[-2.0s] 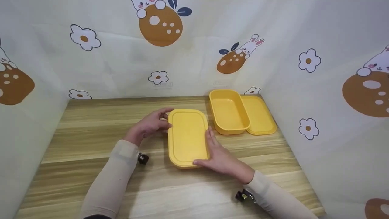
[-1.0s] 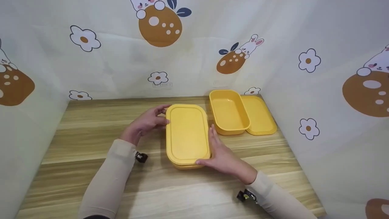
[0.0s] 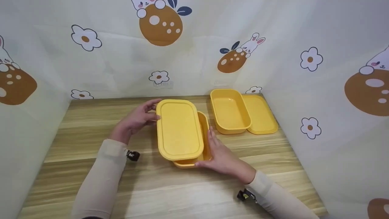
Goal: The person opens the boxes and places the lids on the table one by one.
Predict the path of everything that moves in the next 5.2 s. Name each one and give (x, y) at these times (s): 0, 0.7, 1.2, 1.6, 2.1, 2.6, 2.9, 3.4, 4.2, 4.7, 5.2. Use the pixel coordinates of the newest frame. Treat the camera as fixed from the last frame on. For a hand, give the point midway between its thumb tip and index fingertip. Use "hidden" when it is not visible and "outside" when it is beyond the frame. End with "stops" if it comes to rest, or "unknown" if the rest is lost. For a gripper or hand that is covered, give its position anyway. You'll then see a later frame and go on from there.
yellow plastic lid: (179, 130) (167, 125) (156, 124) (145, 125) (141, 121) (134, 119) (129, 120) (124, 118) (120, 119) (117, 117) (113, 117)
left hand: (159, 111) (147, 105) (136, 102) (130, 100) (125, 97) (122, 95) (121, 95) (117, 94) (114, 94) stops

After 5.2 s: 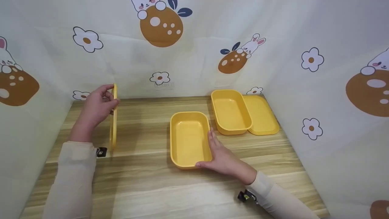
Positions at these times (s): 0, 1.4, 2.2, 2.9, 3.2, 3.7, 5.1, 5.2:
yellow plastic lid: (114, 117) (116, 121) (120, 121) (123, 121) (125, 121) (124, 120) (119, 120) (120, 120)
left hand: (115, 94) (122, 97) (128, 99) (132, 100) (134, 101) (136, 102) (137, 106) (138, 106)

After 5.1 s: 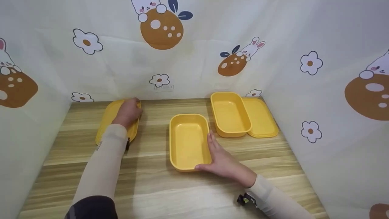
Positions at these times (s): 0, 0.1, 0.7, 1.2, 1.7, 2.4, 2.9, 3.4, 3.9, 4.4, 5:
left hand: (137, 108) (137, 109) (137, 109) (137, 109) (137, 110) (137, 110) (137, 110) (140, 107) (166, 119) (170, 124) (170, 124)

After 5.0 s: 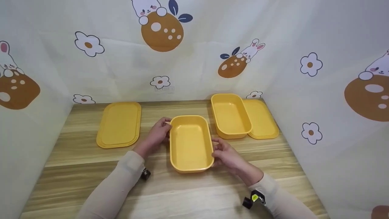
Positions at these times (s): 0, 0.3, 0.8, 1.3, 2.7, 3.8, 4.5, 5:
yellow plastic box: (191, 144) (191, 144) (191, 144) (192, 144) (186, 135) (174, 126) (166, 122) (162, 119)
left hand: (170, 126) (170, 126) (171, 126) (171, 126) (165, 119) (154, 111) (146, 106) (143, 103)
right hand: (207, 150) (207, 149) (207, 149) (208, 149) (203, 140) (192, 131) (183, 126) (179, 123)

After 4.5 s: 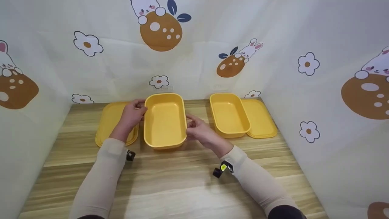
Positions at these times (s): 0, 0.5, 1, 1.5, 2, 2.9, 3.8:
yellow plastic box: (165, 121) (161, 118) (160, 116) (158, 115) (156, 114) (155, 116) (154, 117)
left hand: (145, 106) (141, 102) (140, 100) (137, 100) (136, 99) (135, 102) (134, 105)
right hand: (182, 126) (178, 123) (176, 121) (174, 120) (172, 119) (172, 121) (170, 123)

